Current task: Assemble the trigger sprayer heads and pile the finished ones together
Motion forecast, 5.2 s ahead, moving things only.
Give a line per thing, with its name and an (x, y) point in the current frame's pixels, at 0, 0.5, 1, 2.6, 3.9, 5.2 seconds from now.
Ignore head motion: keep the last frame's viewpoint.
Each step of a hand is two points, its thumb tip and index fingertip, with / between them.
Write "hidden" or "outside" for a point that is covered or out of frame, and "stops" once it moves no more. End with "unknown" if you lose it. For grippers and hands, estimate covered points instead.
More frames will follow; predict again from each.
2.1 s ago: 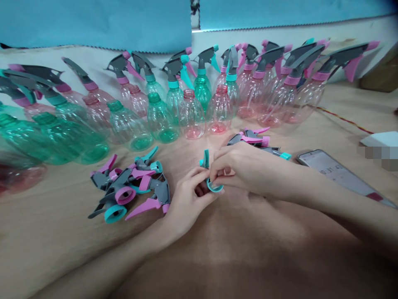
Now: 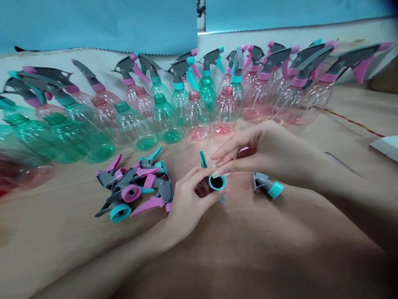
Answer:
gray and teal sprayer head: (211, 180) (210, 181) (210, 181) (209, 181) (206, 180) (100, 182)
gray and teal sprayer head: (265, 183) (265, 183) hidden hidden hidden (271, 193)
white round gasket: (217, 174) (217, 180) (217, 181) (217, 182) (213, 181) (110, 171)
left hand: (225, 190)/(222, 177) (224, 191)/(222, 179) (222, 191)/(222, 183) (213, 194)/(219, 191) (217, 190)/(221, 179) (165, 193)/(163, 169)
right hand: (219, 173)/(214, 167) (215, 168)/(205, 169) (232, 181)/(212, 168) (231, 183)/(203, 168) (226, 179)/(208, 170) (262, 206)/(252, 168)

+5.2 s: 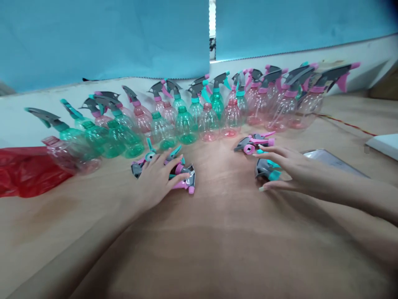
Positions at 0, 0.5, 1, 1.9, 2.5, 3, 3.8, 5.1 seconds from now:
gray and teal sprayer head: (266, 170) (263, 176) (254, 187) (250, 200) (226, 182) (225, 184) (233, 192) (231, 187)
white round gasket: hidden hidden hidden hidden (231, 181) (233, 183) (237, 186) (234, 181)
left hand: (186, 175)/(183, 159) (164, 166)/(163, 156) unknown
right hand: (262, 184)/(254, 158) (259, 186)/(251, 173) (256, 196)/(244, 179) (283, 201)/(269, 188) (245, 177)/(240, 184) unknown

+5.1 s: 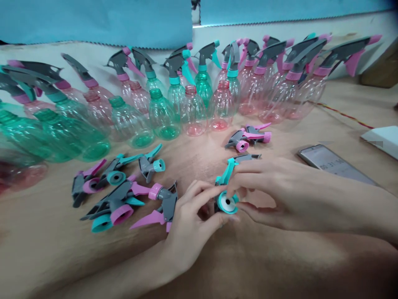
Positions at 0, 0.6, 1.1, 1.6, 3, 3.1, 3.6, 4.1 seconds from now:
gray and teal sprayer head: (222, 199) (215, 196) (219, 199) (216, 197) (122, 174) (125, 177) stops
gray and teal sprayer head: (245, 159) (245, 159) (245, 159) (245, 159) (245, 159) (245, 159) (247, 163) (243, 187)
white round gasket: (228, 202) (222, 198) (225, 202) (223, 199) hidden hidden (135, 192) (135, 192)
left hand: (233, 217)/(231, 197) (224, 209)/(227, 190) (225, 215)/(230, 202) (227, 210)/(227, 192) (165, 200)/(169, 179) (184, 202)/(187, 183) (251, 188)/(252, 174) (254, 205)/(252, 176)
right hand: (243, 206)/(237, 206) (230, 196)/(228, 193) (236, 204)/(233, 205) (236, 200)/(237, 211) (268, 169)/(262, 165) (274, 168)/(270, 163) (256, 169)/(258, 162) (268, 203)/(251, 174)

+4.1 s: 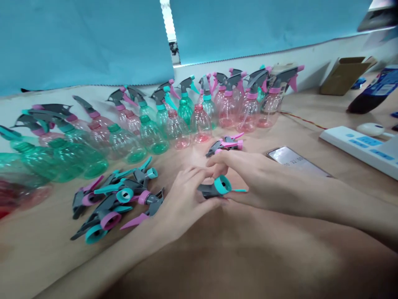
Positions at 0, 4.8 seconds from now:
gray and teal sprayer head: (216, 188) (205, 209)
left hand: (222, 201)/(220, 177) (203, 211)/(209, 198)

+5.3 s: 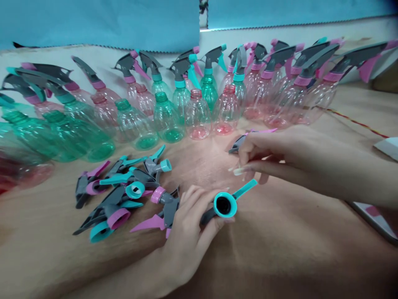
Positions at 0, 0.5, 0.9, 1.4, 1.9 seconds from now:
white round gasket: (239, 171) (235, 185) (228, 209) stops
left hand: (229, 214)/(231, 198) (230, 215)/(230, 204) (229, 213)/(229, 215) (227, 214)/(233, 199) (229, 215)/(230, 215)
right hand: (250, 165)/(255, 172) (232, 195)/(229, 179) (223, 204)/(216, 209) (237, 175)/(233, 177) (242, 207)/(222, 181)

